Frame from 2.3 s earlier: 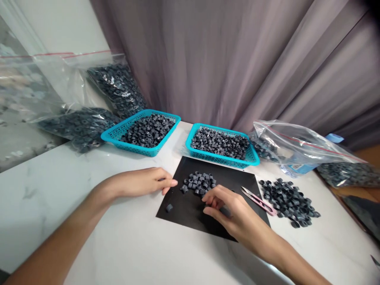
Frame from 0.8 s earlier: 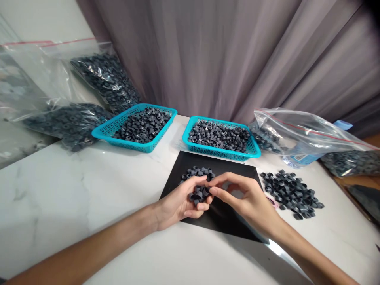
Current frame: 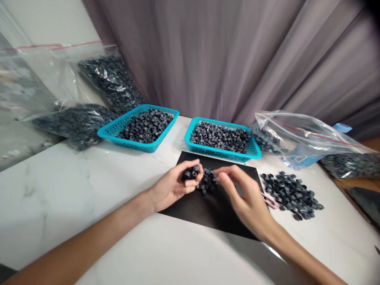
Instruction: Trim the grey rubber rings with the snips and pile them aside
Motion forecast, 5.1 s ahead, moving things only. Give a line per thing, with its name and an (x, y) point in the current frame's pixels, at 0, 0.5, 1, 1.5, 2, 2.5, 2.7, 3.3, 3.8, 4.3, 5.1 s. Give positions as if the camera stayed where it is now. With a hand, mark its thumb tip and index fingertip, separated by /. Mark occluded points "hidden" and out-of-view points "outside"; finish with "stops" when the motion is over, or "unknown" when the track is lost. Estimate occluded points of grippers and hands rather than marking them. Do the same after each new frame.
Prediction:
handful of grey rubber rings: (190, 173) (172, 156) (192, 183) (195, 181) (200, 191) (201, 195) (199, 199) (201, 200) (207, 205) (212, 196) (216, 196)
left hand: (199, 162)/(201, 171) (180, 147)/(187, 150) (204, 172)/(207, 179) (212, 182)/(209, 191) (211, 179)/(212, 191) (212, 182)/(214, 192) (215, 183)/(216, 194) (208, 186)/(214, 195) (221, 193)/(222, 207) (233, 194)/(226, 207) (236, 200)/(228, 209)
right hand: (221, 179)/(213, 177) (183, 211)/(180, 191) (214, 188)/(211, 182) (218, 188)/(214, 183) (220, 192)/(218, 186) (215, 191)/(212, 187) (210, 197)/(205, 195) (219, 194)/(206, 187) (236, 210)/(230, 200) (240, 206)/(237, 193) (247, 203)/(239, 197)

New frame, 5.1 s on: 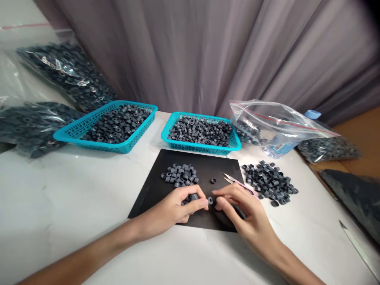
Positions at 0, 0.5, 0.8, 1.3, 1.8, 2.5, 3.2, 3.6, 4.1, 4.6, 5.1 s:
handful of grey rubber rings: (190, 199) (193, 211) (197, 223) (197, 219) (196, 223) (194, 236) (186, 215) (182, 205) (185, 206) (186, 209) (183, 219)
left hand: (209, 200)/(204, 210) (209, 193)/(207, 212) (209, 200)/(212, 218) (201, 201)/(207, 215) (206, 203)/(207, 217) (220, 216)/(201, 239) (204, 193)/(187, 214) (194, 184)/(194, 195) (196, 186)/(198, 191) (197, 188)/(199, 201) (215, 253)/(179, 257)
right hand: (222, 202)/(215, 196) (218, 206)/(211, 204) (210, 223)/(197, 218) (213, 222)/(209, 214) (212, 229)/(206, 225) (218, 198)/(210, 187) (202, 191)/(198, 193) (200, 204)/(199, 200) (200, 201)/(191, 202) (207, 192)/(203, 192) (195, 209)/(176, 198)

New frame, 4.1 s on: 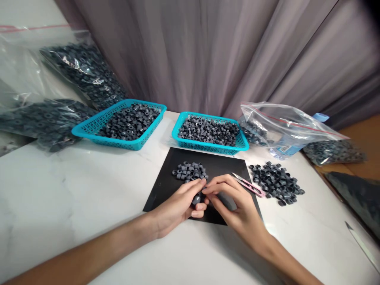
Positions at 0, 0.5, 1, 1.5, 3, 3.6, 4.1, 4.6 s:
handful of grey rubber rings: (198, 199) (200, 201) (198, 210) (196, 222) (197, 198) stops
left hand: (208, 181)/(209, 186) (210, 182)/(211, 195) (234, 239)/(198, 243) (227, 214)/(202, 227) (212, 180)/(208, 198) (208, 172)/(206, 198) (213, 177)/(205, 198) (211, 178)/(207, 200)
right hand: (214, 194)/(205, 195) (220, 187)/(215, 187) (206, 203)/(188, 192) (209, 193)/(204, 196) (214, 189)/(211, 184) (211, 187)/(209, 194) (211, 186)/(209, 193) (219, 180)/(219, 188)

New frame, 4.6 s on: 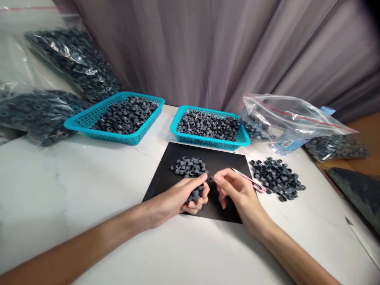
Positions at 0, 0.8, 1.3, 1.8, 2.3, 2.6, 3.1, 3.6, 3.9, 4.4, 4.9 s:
handful of grey rubber rings: (195, 194) (189, 186) (195, 193) (196, 197) (186, 180) (185, 178) (189, 182) (183, 181) (184, 180) (185, 185) (191, 190)
grey rubber ring: hidden hidden hidden hidden hidden (200, 178) (205, 177) (204, 184) (206, 184) (209, 184) (212, 183)
left hand: (209, 174)/(205, 196) (204, 171)/(196, 187) (208, 171)/(204, 191) (208, 173)/(209, 193) (197, 163)/(193, 181) (200, 158)/(191, 176) (207, 170)/(199, 186) (201, 172)/(199, 186) (201, 173)/(199, 186) (203, 178)/(199, 192) (204, 171)/(206, 189)
right hand: (218, 176)/(217, 184) (212, 185)/(208, 185) (214, 180)/(210, 186) (211, 193)/(207, 189) (209, 184)/(200, 176) (209, 178)/(204, 180) (212, 179)/(206, 182) (210, 187)/(205, 186) (214, 190)/(210, 184) (214, 191)/(200, 185) (219, 189)/(214, 175)

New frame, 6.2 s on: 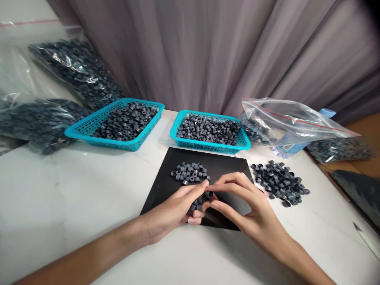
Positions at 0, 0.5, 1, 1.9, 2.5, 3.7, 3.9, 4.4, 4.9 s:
handful of grey rubber rings: (198, 203) (185, 181) (188, 185) (197, 200) (195, 197) (191, 192) (195, 194) (184, 177) (185, 178)
grey rubber ring: hidden (202, 190) (205, 190) (211, 186) (209, 185) hidden hidden hidden hidden
grey rubber ring: hidden hidden hidden hidden hidden (182, 213) (182, 213) (182, 213) (291, 167)
left hand: (209, 181)/(213, 194) (200, 162)/(201, 178) (203, 168)/(203, 180) (210, 181)/(213, 197) (209, 178)/(208, 193) (207, 178)/(202, 194) (210, 183)/(206, 196) (198, 161)/(196, 174) (199, 164)/(203, 176)
right hand: (217, 202)/(210, 191) (213, 196)/(206, 181) (213, 190)/(209, 192) (217, 188)/(212, 185) (214, 190)/(207, 188) (218, 191)/(211, 187) (213, 193)/(212, 188) (193, 219)/(190, 204) (284, 170)/(285, 173)

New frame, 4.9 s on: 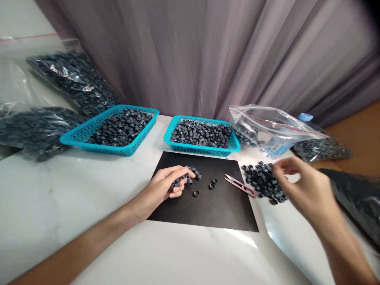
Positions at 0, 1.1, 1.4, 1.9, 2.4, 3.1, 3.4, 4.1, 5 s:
handful of grey rubber rings: (178, 182) (187, 200) (191, 203) (192, 206) (193, 207) (192, 163) hidden hidden hidden
left hand: (190, 169)/(195, 179) (202, 182)/(200, 197) (205, 185)/(206, 198) (204, 188)/(206, 201) (205, 189)/(214, 200) (213, 157)/(210, 169) (270, 111)/(260, 115) (271, 122)/(270, 117) (192, 173)/(196, 165)
right hand: (269, 171)/(270, 174) (211, 192)/(206, 191) (211, 197)/(206, 186) (211, 197)/(208, 189) (211, 198)/(209, 191) (225, 180)/(219, 180) (224, 181)/(218, 185) (221, 185)/(215, 189) (201, 183)/(200, 170)

